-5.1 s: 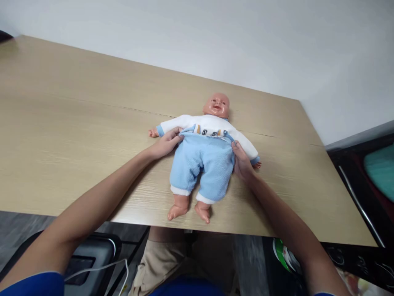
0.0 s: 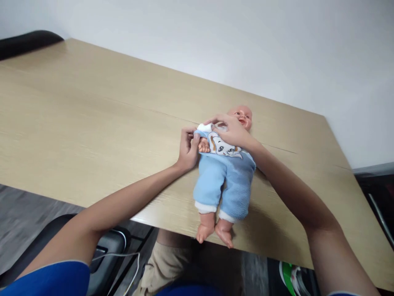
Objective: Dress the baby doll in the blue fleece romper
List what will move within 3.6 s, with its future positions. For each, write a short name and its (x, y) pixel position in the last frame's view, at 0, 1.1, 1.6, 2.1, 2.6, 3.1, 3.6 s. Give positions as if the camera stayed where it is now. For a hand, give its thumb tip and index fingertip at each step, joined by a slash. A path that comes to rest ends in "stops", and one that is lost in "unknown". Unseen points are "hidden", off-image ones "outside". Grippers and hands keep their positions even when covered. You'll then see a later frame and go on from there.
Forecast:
right hand: (211, 131)/(208, 130) (220, 130)/(224, 134) (228, 124)/(230, 131) (229, 123)/(230, 130) (231, 129)/(233, 134) (229, 133)/(227, 134) (248, 153)/(252, 140)

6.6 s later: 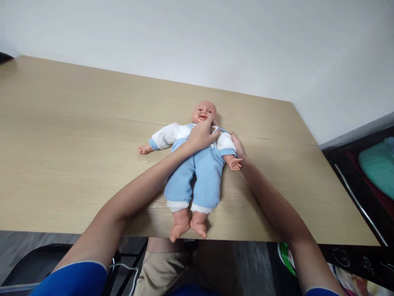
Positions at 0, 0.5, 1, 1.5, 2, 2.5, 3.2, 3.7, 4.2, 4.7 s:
left hand: (218, 131)/(216, 128) (211, 131)/(217, 126) (217, 132)/(218, 127) (219, 133)/(218, 128) (226, 143)/(224, 141) (226, 150)/(221, 149) (225, 146)/(224, 143) (227, 144)/(220, 140) (230, 153)/(233, 138) (227, 148)/(227, 140)

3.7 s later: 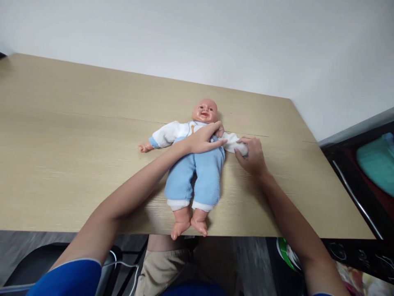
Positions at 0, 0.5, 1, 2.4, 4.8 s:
baby doll: (199, 150) (199, 151) (198, 150) (178, 137) hidden
blue fleece romper: (196, 167) (196, 167) (195, 166) (176, 157) hidden
left hand: (227, 142)/(220, 138) (230, 151)/(232, 136) (227, 146)/(226, 137) (161, 99)/(182, 105) unknown
right hand: (236, 150)/(236, 143) (236, 152)/(240, 141) (259, 136)/(239, 138) (190, 145)/(189, 148) (192, 147)/(189, 144)

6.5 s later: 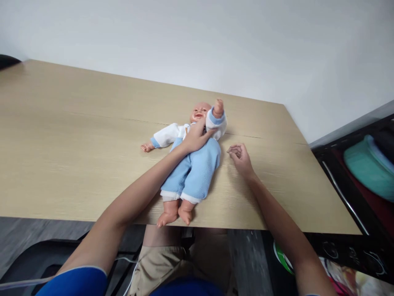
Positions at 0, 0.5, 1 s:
left hand: (216, 129)/(215, 124) (209, 125)/(207, 122) (184, 127)/(181, 141)
right hand: (229, 151)/(232, 149) (238, 142)/(231, 145) (216, 146)/(219, 142)

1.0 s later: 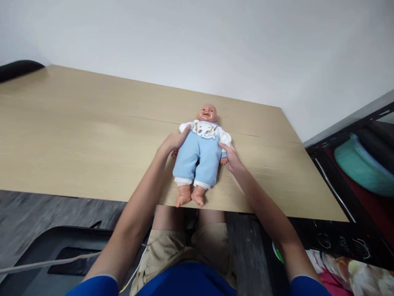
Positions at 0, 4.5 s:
baby doll: (202, 144) (180, 280)
blue fleece romper: (199, 155) (209, 277)
left hand: (189, 123)/(186, 136) (161, 277)/(158, 275)
right hand: (218, 140)/(220, 138) (176, 239)/(177, 237)

